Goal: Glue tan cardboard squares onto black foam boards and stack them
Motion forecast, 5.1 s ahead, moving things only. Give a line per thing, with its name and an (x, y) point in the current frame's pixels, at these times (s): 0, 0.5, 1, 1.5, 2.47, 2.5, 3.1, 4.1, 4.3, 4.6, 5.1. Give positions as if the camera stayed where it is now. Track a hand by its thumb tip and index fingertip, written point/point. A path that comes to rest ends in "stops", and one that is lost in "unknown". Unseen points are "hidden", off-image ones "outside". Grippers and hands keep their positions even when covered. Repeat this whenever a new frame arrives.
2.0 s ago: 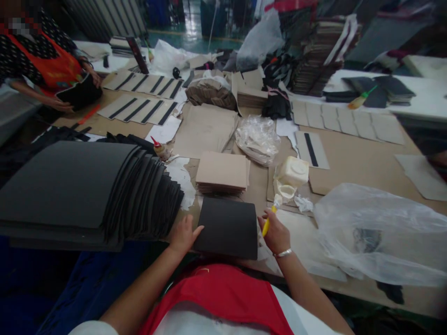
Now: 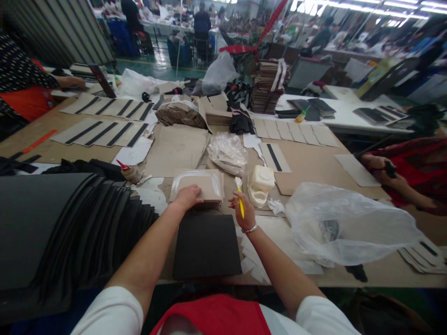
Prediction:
yellow-handled glue brush: (240, 198) (225, 194) (225, 199) (229, 193) (252, 214) (254, 216) (245, 237) (240, 234) (241, 233) (238, 232) (233, 229)
tan cardboard square: (196, 186) (196, 186) (196, 185) (196, 185) (210, 201) (210, 206) (207, 240) stops
left hand: (202, 201)/(199, 195) (204, 200)/(201, 191) (202, 196)/(202, 196) (212, 195)/(209, 194) (196, 219)/(185, 207) (192, 222)/(183, 211) (179, 246)/(178, 255) (181, 245)/(177, 256) (180, 244)/(177, 254) (179, 244)/(175, 254) (194, 245)/(202, 237)
right hand: (235, 200)/(233, 194) (219, 198)/(217, 196) (221, 206)/(217, 203) (226, 197)/(224, 193) (240, 212)/(245, 210) (242, 215)/(247, 213) (235, 239)/(236, 239) (232, 239)/(232, 236) (232, 238)/(232, 235) (230, 237)/(231, 234) (225, 232)/(225, 225)

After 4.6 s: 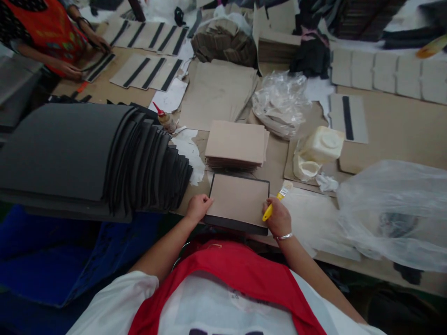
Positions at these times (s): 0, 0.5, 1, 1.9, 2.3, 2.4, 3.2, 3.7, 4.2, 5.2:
yellow-handled glue brush: (276, 202) (276, 198) (264, 187) (342, 261) (327, 243) (327, 243) (277, 203) (278, 195) (274, 177) (269, 194)
thin white strip: hidden hidden hidden hidden hidden (303, 232) (254, 206) (241, 193) (238, 185) (245, 185)
left hand: (212, 199)/(208, 206) (226, 203)/(235, 197) (231, 209)/(236, 198) (255, 222)/(256, 210) (253, 221)/(255, 206) (258, 221)/(259, 206) (251, 204)/(252, 206) (223, 184)/(223, 185) (220, 181)/(217, 187) (238, 203)/(238, 186)
right hand: (265, 204)/(266, 202) (265, 199)/(265, 191) (258, 182)/(256, 185) (327, 254)/(327, 249) (319, 243)/(316, 238) (319, 239)/(317, 236) (263, 210)/(270, 203) (262, 199)/(267, 196) (261, 183)/(263, 179) (259, 199)/(257, 192)

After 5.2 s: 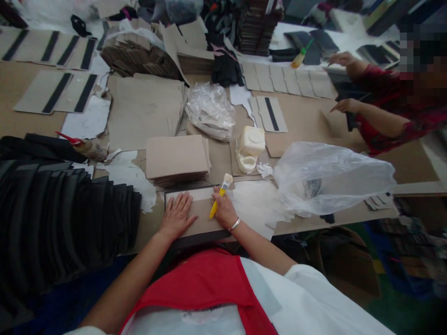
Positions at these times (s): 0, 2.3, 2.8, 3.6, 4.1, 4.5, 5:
yellow-handled glue brush: (220, 196) (249, 200) (238, 197) (230, 163) (160, 150) (180, 130) (208, 170)
right hand: (213, 203)/(209, 198) (235, 198)/(242, 186) (225, 199)/(231, 189) (229, 157)/(224, 157) (150, 148)/(155, 154) (175, 126)/(177, 132) (205, 175)/(202, 171)

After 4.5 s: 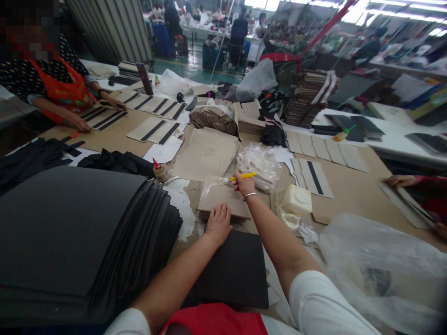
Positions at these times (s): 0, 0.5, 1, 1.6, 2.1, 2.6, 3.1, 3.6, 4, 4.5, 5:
yellow-handled glue brush: (237, 178) (258, 221) (297, 218) (289, 251) (279, 278) (270, 271) (270, 266) (266, 266) (266, 264) (264, 260) (258, 260)
tan cardboard square: (225, 196) (225, 196) (226, 196) (238, 227) (232, 265) (228, 260) (229, 260) (226, 259) (228, 257) (226, 257) (230, 259)
left hand: (231, 225)/(229, 207) (231, 215)/(230, 210) (229, 213)/(228, 213) (226, 252)/(221, 238) (203, 266)/(200, 269) (202, 258)/(199, 261) (202, 259)/(198, 260) (202, 257)/(198, 259) (200, 256)/(197, 260) (201, 259)/(205, 249) (232, 265)/(229, 250)
right hand: (235, 173)/(234, 178) (255, 225)/(251, 219) (293, 215)/(287, 205) (276, 247)/(279, 245) (268, 276)/(268, 273) (261, 269)/(260, 268) (260, 269)/(259, 269) (260, 268)/(259, 266) (258, 268)/(258, 266) (256, 268)/(257, 266) (252, 267)/(248, 260)

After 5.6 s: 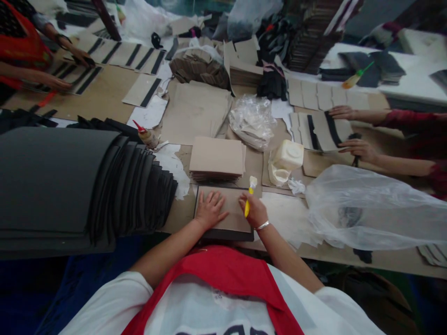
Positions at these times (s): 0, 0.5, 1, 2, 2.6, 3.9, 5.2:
yellow-handled glue brush: (249, 196) (221, 188) (278, 200) (277, 204) (285, 207) (264, 226) (260, 220)
left hand: (227, 212)/(226, 197) (227, 220)/(226, 205) (227, 220)/(227, 207) (236, 232)/(239, 219) (231, 219)/(228, 211) (226, 234)/(227, 225) (227, 230)/(232, 221)
right hand: (240, 200)/(241, 194) (219, 183)/(220, 187) (276, 195)/(273, 196) (273, 209)/(270, 205) (276, 214)/(271, 208) (254, 228)/(254, 225) (252, 219)/(251, 219)

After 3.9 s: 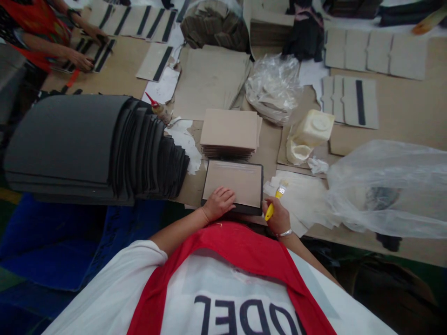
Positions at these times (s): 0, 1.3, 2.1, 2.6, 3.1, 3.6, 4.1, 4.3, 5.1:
yellow-handled glue brush: (275, 202) (272, 195) (305, 188) (260, 167) (284, 198) (271, 183) stops
tan cardboard square: (233, 183) (233, 183) (229, 177) (225, 178) (232, 180) stops
left hand: (234, 206)/(236, 199) (236, 203)/(241, 195) (225, 197)/(228, 193) (223, 197)/(225, 191) (233, 202)/(234, 196) (236, 203)/(238, 197) (238, 203)/(238, 195) (238, 202)/(239, 194) (240, 204)/(244, 192)
right hand: (264, 203)/(265, 201) (263, 194)/(262, 194) (311, 180)/(295, 182) (256, 163)/(254, 165) (279, 193)/(275, 193) (260, 183)/(263, 181) stops

